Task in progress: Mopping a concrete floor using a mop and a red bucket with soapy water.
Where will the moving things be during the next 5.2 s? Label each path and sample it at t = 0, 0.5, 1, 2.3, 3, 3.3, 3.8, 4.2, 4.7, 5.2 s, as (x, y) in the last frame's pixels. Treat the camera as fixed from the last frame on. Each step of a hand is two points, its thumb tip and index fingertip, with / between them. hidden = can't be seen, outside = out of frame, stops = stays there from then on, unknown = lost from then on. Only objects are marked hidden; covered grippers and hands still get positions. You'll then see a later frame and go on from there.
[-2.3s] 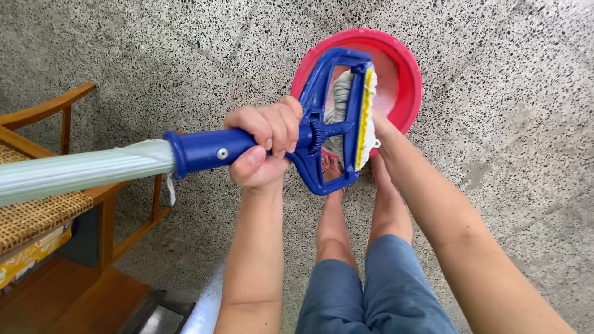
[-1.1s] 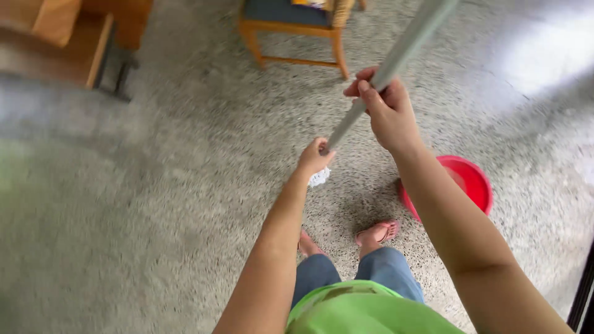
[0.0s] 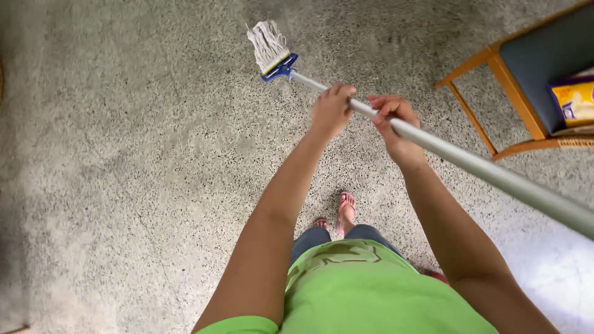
string mop with silver handle and blue fittings: (360, 107) (346, 87) (278, 21) outside outside outside outside outside outside outside
left hand: (351, 108)/(352, 91) (340, 91)/(340, 83) (286, 38)/(285, 18) outside outside outside outside outside outside outside
right hand: (374, 118)/(381, 114) (369, 100)/(378, 106) (268, 11)/(279, 21) outside outside outside outside outside outside outside

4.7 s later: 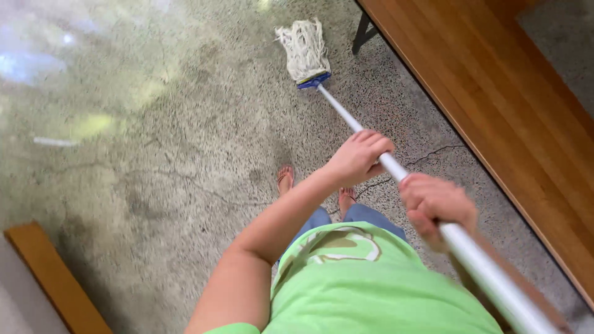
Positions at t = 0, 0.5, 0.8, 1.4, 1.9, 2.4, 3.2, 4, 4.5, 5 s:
string mop with silver handle and blue fittings: (390, 163) (309, 67) (314, 126) (308, 100) (298, 115) (280, 246) (318, 215) (357, 139) (298, 252) (315, 213)
left hand: (384, 167)/(389, 153) (312, 70)/(320, 53) (322, 135)/(326, 126) (318, 106)/(323, 101) (307, 115)/(312, 110) (292, 238)/(296, 240) (319, 203)/(344, 197) (354, 129)/(385, 127) (300, 246)/(309, 249) (322, 199)/(333, 202)
right hand: (408, 212)/(426, 221) (292, 80)/(299, 90) (297, 154)/(301, 158) (286, 115)/(284, 119) (272, 135)/(273, 145) (217, 312)/(215, 332) (297, 242)/(301, 241) (332, 147)/(332, 153) (251, 301)/(254, 298) (287, 236)/(286, 237)

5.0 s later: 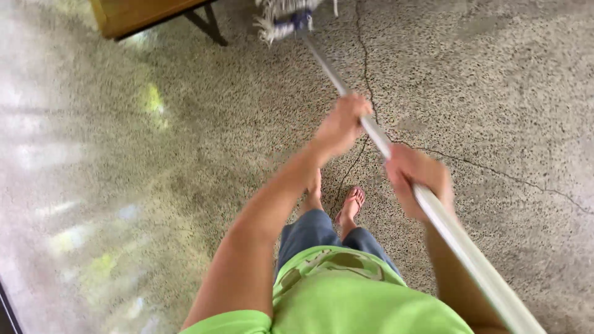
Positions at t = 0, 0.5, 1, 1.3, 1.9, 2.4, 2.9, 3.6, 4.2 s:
string mop with silver handle and blue fittings: (373, 132) (282, 169) (269, 152) (332, 169) (292, 174) (285, 213) (278, 261) (279, 270) (314, 284)
left hand: (360, 123)/(369, 111) (287, 162)/(286, 153) (275, 148)/(267, 140) (338, 160)/(336, 151) (291, 177)/(278, 164) (284, 200)/(280, 200) (293, 230)/(281, 229) (283, 250)/(270, 252) (308, 264)/(305, 263)
right hand: (387, 167)/(388, 168) (295, 231)/(309, 219) (304, 173)/(305, 172) (443, 219)/(459, 200) (338, 187)/(332, 182) (331, 236)/(328, 227) (327, 330)/(337, 308) (316, 290)/(314, 289) (355, 306)/(354, 306)

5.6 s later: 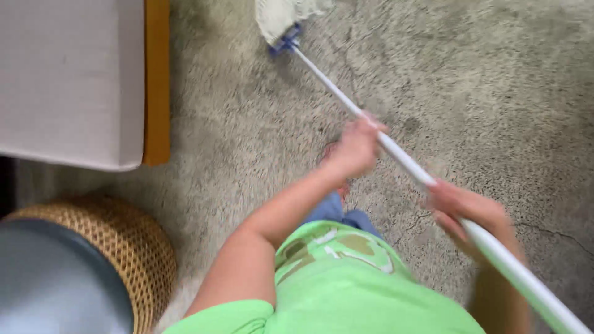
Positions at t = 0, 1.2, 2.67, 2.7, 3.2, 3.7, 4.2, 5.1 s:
string mop with silver handle and blue fittings: (390, 147) (271, 162) (225, 184) (227, 186) (227, 243) (281, 275) (321, 232) (343, 291)
left hand: (375, 143)/(384, 130) (282, 160)/(282, 150) (223, 161)/(229, 155) (223, 162)/(227, 155) (246, 213)/(243, 213) (296, 245)/(293, 240) (326, 193)/(330, 191) (341, 253)/(348, 256)
right hand: (431, 216)/(436, 209) (277, 230)/(290, 233) (244, 240)/(248, 241) (244, 243)/(248, 244) outside/(244, 320) outside (324, 323)/(325, 322) outside

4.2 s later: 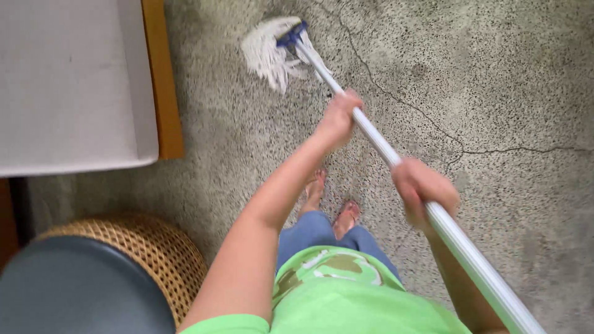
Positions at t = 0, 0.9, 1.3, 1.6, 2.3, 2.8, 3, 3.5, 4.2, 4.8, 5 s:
string mop with silver handle and blue fittings: (367, 127) (407, 174) (369, 92) (453, 193) (462, 127) (589, 200) (546, 162) outside outside outside outside
left hand: (357, 112)/(362, 106) (388, 165)/(397, 161) (355, 81)/(366, 62) (424, 182)/(436, 180) (434, 107)/(444, 93) (514, 185)/(532, 188) (502, 147)/(514, 151) (537, 136)/(553, 132) (584, 91)/outside outside outside
right hand: (402, 180)/(401, 187) (469, 275)/(464, 281) (368, 131)/(374, 135) (499, 297)/(500, 302) (475, 172)/(487, 182) outside outside outside outside outside outside

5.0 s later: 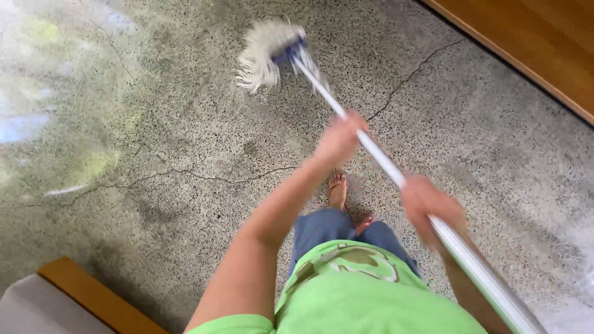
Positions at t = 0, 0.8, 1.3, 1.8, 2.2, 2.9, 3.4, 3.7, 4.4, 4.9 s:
string mop with silver handle and blue fittings: (371, 148) (477, 281) (420, 118) (464, 215) (463, 265) (478, 278) (486, 282) (497, 179) outside (509, 227)
left hand: (358, 130)/(364, 129) (456, 265)/(465, 255) (403, 108)/(418, 77) (454, 184)/(448, 189) (439, 241)/(455, 242) (452, 244)/(471, 250) (465, 248)/(478, 255) (482, 150)/(500, 137) (482, 299)/(495, 302) (515, 187)/(502, 179)
right hand: (406, 204)/(410, 212) outside (423, 145)/(426, 150) (486, 275)/(496, 273) outside outside outside (495, 216)/(504, 217) outside (502, 276)/(508, 282)

